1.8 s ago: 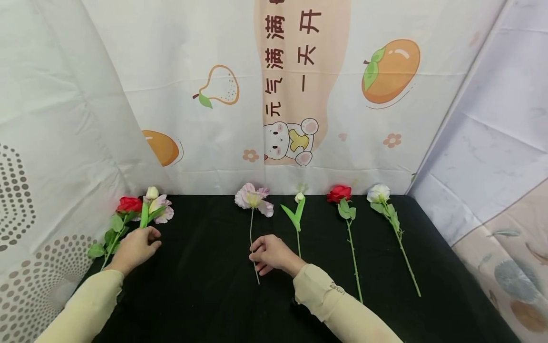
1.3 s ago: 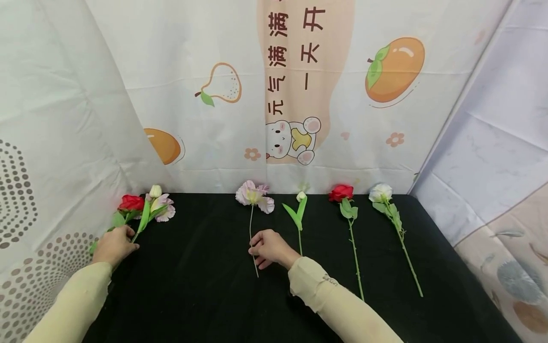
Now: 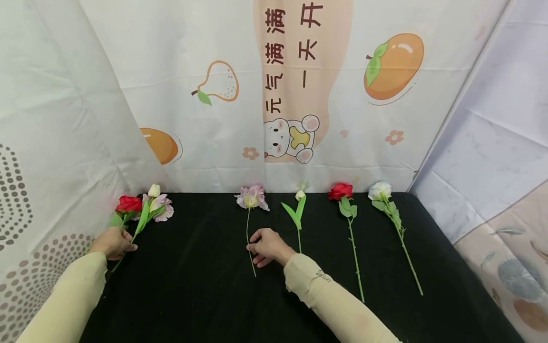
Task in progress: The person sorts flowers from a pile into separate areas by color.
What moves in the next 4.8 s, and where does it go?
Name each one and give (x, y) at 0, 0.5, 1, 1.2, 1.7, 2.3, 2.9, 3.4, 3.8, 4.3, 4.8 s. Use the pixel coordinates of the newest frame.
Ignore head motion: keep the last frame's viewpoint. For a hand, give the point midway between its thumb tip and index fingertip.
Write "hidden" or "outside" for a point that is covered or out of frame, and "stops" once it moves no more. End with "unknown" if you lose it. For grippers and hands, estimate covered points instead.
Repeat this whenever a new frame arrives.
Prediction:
white tulip: (143, 231) (146, 230) (178, 224) (195, 221) (241, 213) (265, 217) (280, 220) (283, 224) (284, 225) (288, 225) (294, 224)
right hand: (253, 248) (253, 246) (248, 246) (244, 248) (250, 252) (272, 259) (281, 261) (285, 259) (285, 261) (290, 258) (297, 255)

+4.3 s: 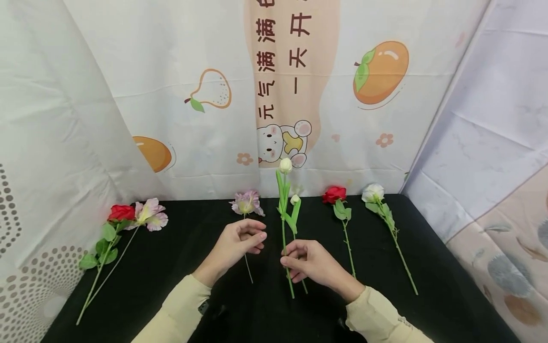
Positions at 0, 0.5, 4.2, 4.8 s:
white tulip: (283, 229) (289, 227) (294, 238) (294, 238)
left hand: (270, 234) (247, 237) (123, 262) (146, 252)
right hand: (286, 262) (293, 259) (301, 255) (287, 251)

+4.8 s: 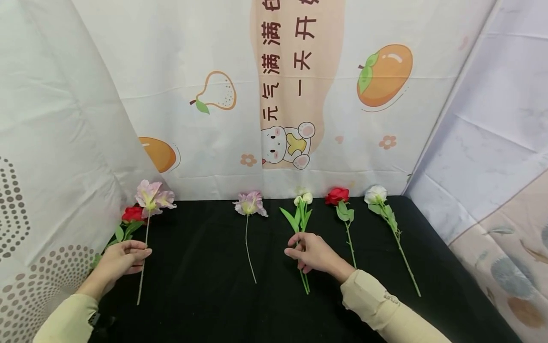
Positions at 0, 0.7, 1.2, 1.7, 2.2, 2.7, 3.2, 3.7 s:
pink-purple flower with thin stem: (147, 231) (189, 220) (225, 208) (234, 206) (235, 206) (230, 208) (233, 213) (239, 223)
left hand: (151, 251) (197, 243) (235, 233) (243, 229) (243, 224) (240, 224) (233, 234) (206, 243)
right hand: (291, 252) (268, 261) (245, 269) (245, 271) (245, 271) (244, 269) (251, 269) (261, 272)

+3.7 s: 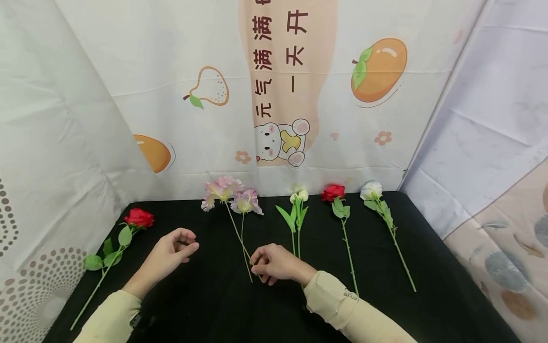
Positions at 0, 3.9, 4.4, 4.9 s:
pink-purple flower with thin stem: (234, 222) (222, 214) stops
red rose with leafy stem: (114, 259) (128, 247) (165, 230) (205, 216)
left hand: (200, 243) (123, 261) (165, 242) (209, 230)
right hand: (256, 271) (252, 257) (247, 260) (240, 263)

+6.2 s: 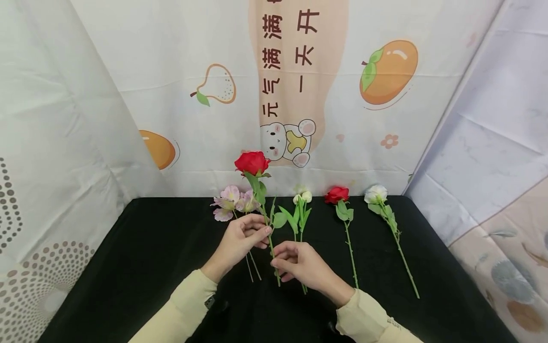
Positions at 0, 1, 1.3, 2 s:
red rose with leafy stem: (266, 217) (273, 220) (283, 216) (327, 201)
left hand: (274, 228) (280, 227) (278, 229) (255, 238)
right hand: (275, 262) (280, 256) (289, 252) (332, 234)

